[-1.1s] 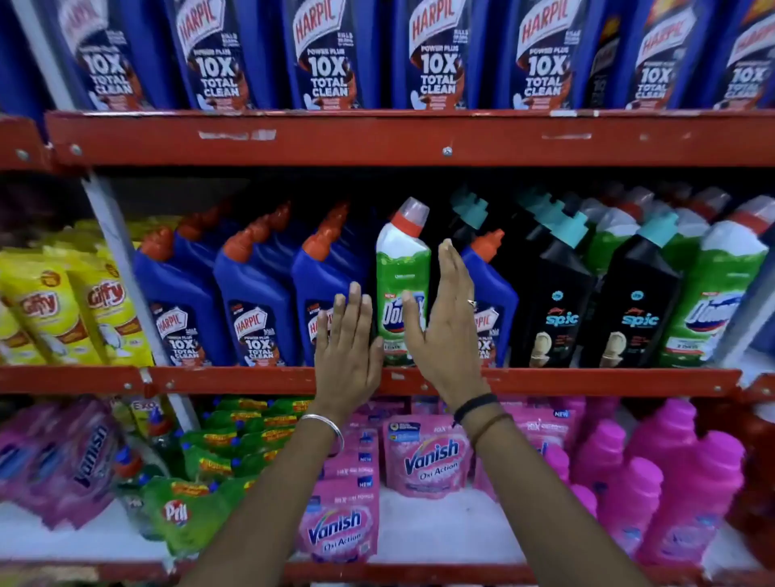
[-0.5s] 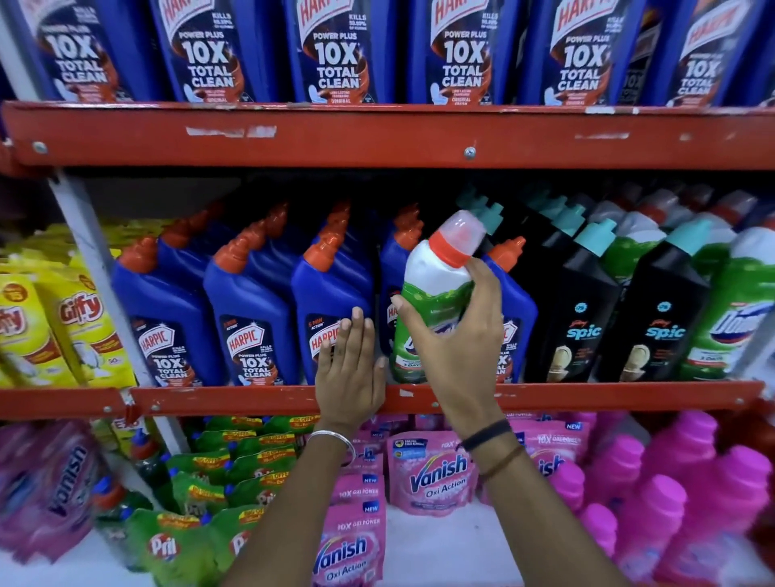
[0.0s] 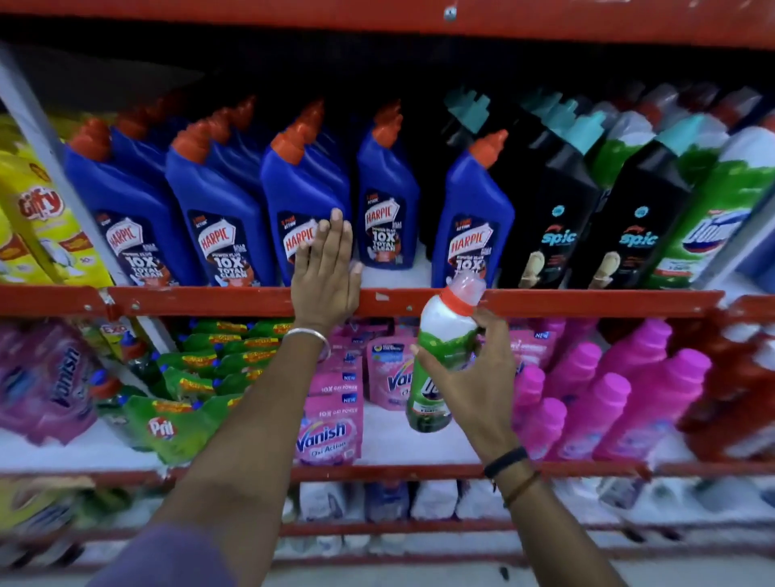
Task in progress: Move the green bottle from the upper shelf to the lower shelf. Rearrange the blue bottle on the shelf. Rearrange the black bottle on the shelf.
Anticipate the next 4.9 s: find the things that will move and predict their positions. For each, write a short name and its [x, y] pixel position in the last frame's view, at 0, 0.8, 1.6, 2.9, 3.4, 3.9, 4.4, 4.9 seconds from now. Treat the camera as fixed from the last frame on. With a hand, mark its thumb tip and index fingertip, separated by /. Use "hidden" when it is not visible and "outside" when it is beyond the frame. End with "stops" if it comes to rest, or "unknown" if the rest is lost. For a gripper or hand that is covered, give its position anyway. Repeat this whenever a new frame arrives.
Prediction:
green Domex bottle with white top: [442, 353] [427, 403] stops
blue Harpic bottle with orange cap: [472, 218] [472, 218] [436, 200] [394, 215] stops
black Spic bottle with teal cap: [639, 214] [639, 214] [639, 214] [632, 209] [697, 184] [478, 193] [463, 206] [470, 206]
right hand: [415, 349]/[463, 313] [401, 383]/[459, 362] [409, 169]/[454, 148] [607, 200]/[685, 167] [653, 173]/[764, 129] [449, 178]/[514, 134] [442, 181]/[496, 148] [418, 373]/[469, 353]

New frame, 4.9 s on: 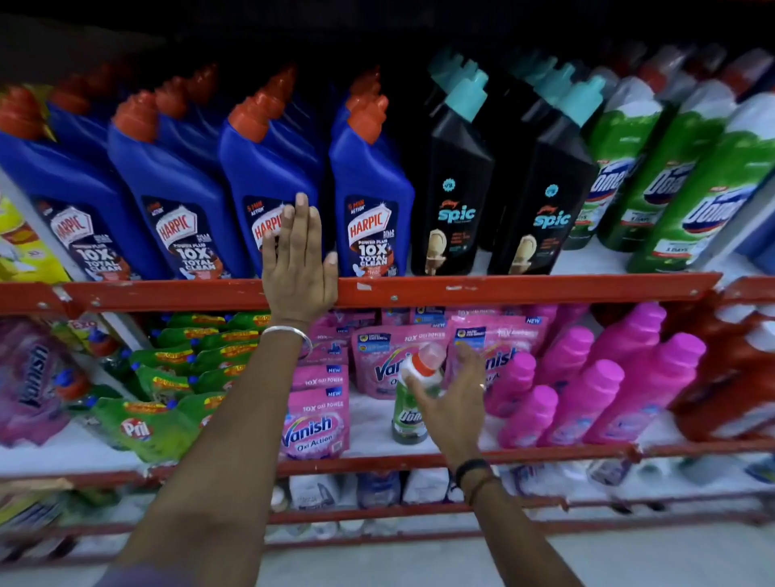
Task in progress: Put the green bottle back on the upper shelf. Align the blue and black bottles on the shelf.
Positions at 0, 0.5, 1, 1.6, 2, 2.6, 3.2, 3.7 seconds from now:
green Domex bottle with white top: [417, 395] [423, 396] [600, 261] [670, 163] [643, 178] [675, 173] stops
left hand: [327, 245]/[305, 199] [325, 247]/[298, 208] [329, 249]/[303, 206] [328, 249]/[303, 202] [328, 248]/[304, 202] [333, 227]/[306, 185] [381, 126]/[352, 99] [372, 122]/[342, 81]
right hand: [403, 369]/[457, 345] [398, 403]/[436, 384] [556, 266]/[616, 244] [629, 150]/[714, 137] [608, 168]/[691, 151] [572, 183]/[612, 166] [424, 148]/[471, 135] [445, 136]/[507, 105]

